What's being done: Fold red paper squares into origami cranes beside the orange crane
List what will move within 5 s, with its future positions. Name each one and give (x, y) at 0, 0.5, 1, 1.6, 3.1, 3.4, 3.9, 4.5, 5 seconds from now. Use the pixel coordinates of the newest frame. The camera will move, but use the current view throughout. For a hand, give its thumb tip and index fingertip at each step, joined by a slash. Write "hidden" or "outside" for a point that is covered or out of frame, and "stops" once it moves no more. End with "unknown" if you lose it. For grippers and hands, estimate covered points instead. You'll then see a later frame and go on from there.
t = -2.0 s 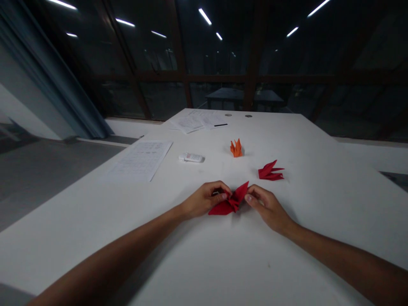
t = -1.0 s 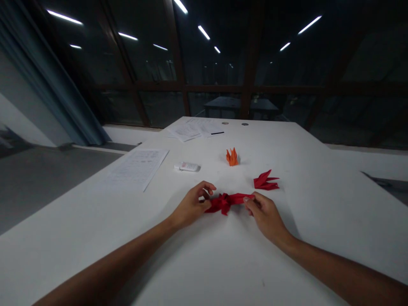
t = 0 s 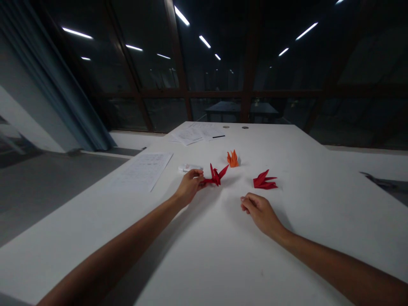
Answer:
red origami crane: (216, 178) (216, 171) stops
red origami crane: (263, 182) (263, 182) (263, 182) (261, 180) (236, 194) (237, 193) (237, 202) (232, 194) (235, 195)
left hand: (207, 177)/(202, 174) (209, 163)/(205, 162) (197, 158)/(197, 159) (229, 214)/(238, 212) (233, 205)/(237, 195) (230, 202)/(232, 191) (235, 212)/(235, 204) (234, 201)/(230, 182) (232, 200)/(230, 179)
right hand: (241, 198)/(244, 210) (241, 198)/(244, 209) (241, 199)/(243, 211) (263, 178)/(266, 181) (245, 217)/(234, 207) (250, 197)/(248, 189) (244, 204)/(240, 202) (239, 202)/(238, 188) (239, 201)/(239, 199)

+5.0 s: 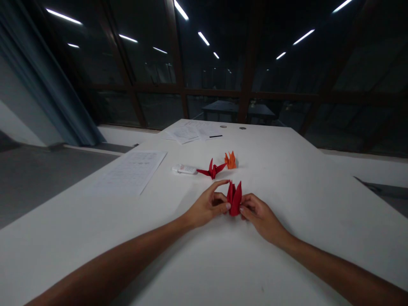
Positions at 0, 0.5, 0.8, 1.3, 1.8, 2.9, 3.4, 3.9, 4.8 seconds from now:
red origami crane: (235, 201) (236, 202) (234, 201) (234, 201) (234, 199) (237, 204) (233, 212) (231, 212) (225, 209)
left hand: (232, 207)/(229, 183) (235, 207)/(233, 205) (233, 206)/(229, 206) (234, 206)/(228, 204) (233, 204)/(229, 187) (234, 213)/(237, 197) (231, 201)/(231, 189) (233, 204)/(230, 201) (230, 204)/(227, 200)
right hand: (239, 207)/(239, 206) (239, 208)/(237, 202) (239, 207)/(242, 204) (235, 216)/(239, 213) (240, 208)/(243, 201) (241, 210)/(241, 209) (239, 220)/(237, 224) (243, 212)/(238, 199) (243, 219)/(235, 208)

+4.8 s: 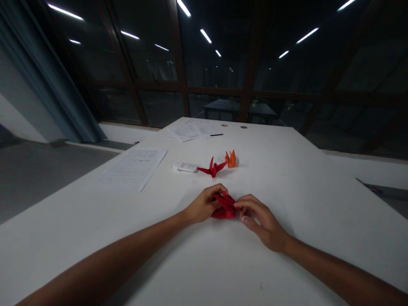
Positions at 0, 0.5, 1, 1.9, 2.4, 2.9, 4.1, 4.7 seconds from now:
red origami crane: (225, 207) (225, 206) (233, 208) (248, 197) (250, 192) (243, 209) (240, 208) (237, 210)
left hand: (230, 202)/(227, 199) (229, 200)/(226, 198) (231, 197)/(226, 197) (238, 216)/(237, 213) (230, 216)/(239, 200) (237, 207)/(235, 206) (237, 206)/(235, 202) (234, 207)/(230, 203)
right hand: (243, 218)/(235, 207) (241, 217)/(236, 208) (235, 211)/(235, 201) (249, 194)/(246, 195) (253, 190)/(251, 192) (239, 204)/(236, 202) (242, 201)/(239, 206) (237, 207)/(236, 209)

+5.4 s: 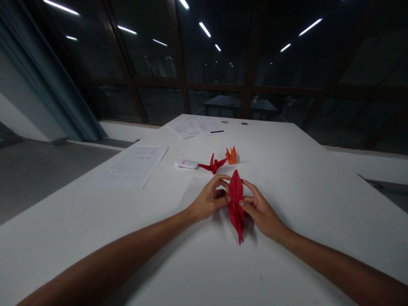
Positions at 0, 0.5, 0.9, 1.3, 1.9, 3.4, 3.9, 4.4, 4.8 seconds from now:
red origami crane: (237, 204) (238, 208) (237, 206) (239, 198) (237, 198) (232, 202) (233, 201) (245, 188) (244, 187)
left hand: (234, 200)/(232, 181) (238, 213)/(242, 191) (235, 209)/(238, 185) (237, 215)/(237, 185) (232, 200)/(234, 190) (230, 190)/(230, 184) (231, 190)/(233, 187) (234, 207)/(234, 184) (229, 193)/(229, 183)
right hand: (240, 200)/(240, 181) (239, 200)/(239, 199) (242, 198)/(249, 203) (244, 196)/(248, 193) (244, 197)/(246, 191) (240, 202)/(238, 192) (242, 201)/(241, 190) (252, 189)/(255, 181) (252, 190)/(256, 181)

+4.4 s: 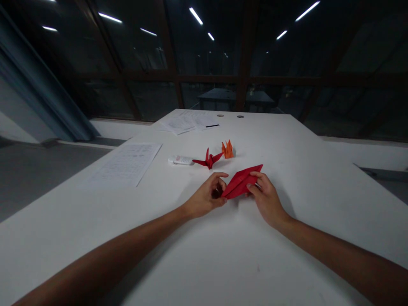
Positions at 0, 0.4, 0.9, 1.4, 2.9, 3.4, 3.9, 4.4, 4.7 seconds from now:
red origami crane: (240, 183) (239, 182) (241, 180) (240, 181) (235, 193) (235, 195) (233, 195) stops
left hand: (230, 202)/(229, 179) (225, 188)/(224, 178) (223, 188)/(221, 177) (224, 188)/(224, 184) (234, 203)/(231, 185) (232, 207)/(233, 181) (229, 204)/(230, 185) (227, 194)/(230, 189) (226, 186)/(228, 189)
right hand: (247, 183)/(250, 175) (247, 184)/(251, 175) (249, 183)/(253, 173) (247, 183)/(251, 173) (241, 187)/(241, 201) (240, 193)/(239, 196) (236, 193)/(236, 189) (236, 194)/(236, 187) (237, 192)/(239, 183)

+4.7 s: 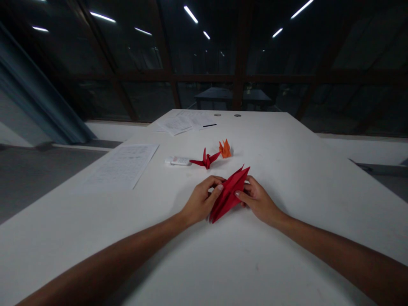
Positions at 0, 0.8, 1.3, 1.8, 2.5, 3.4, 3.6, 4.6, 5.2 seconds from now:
left hand: (223, 186)/(226, 189) (222, 180)/(224, 187) (221, 181)/(226, 186) (218, 181)/(219, 188) (227, 198)/(229, 199) (226, 200)/(229, 200) (220, 186)/(222, 191) (221, 181)/(222, 189) (216, 180)/(217, 185)
right hand: (235, 191)/(236, 183) (235, 200)/(230, 186) (237, 192)/(239, 192) (239, 192)/(245, 191) (237, 190)/(236, 199) (240, 191)/(238, 194) (242, 190)/(240, 194) (237, 190)/(236, 184) (242, 189)/(242, 181)

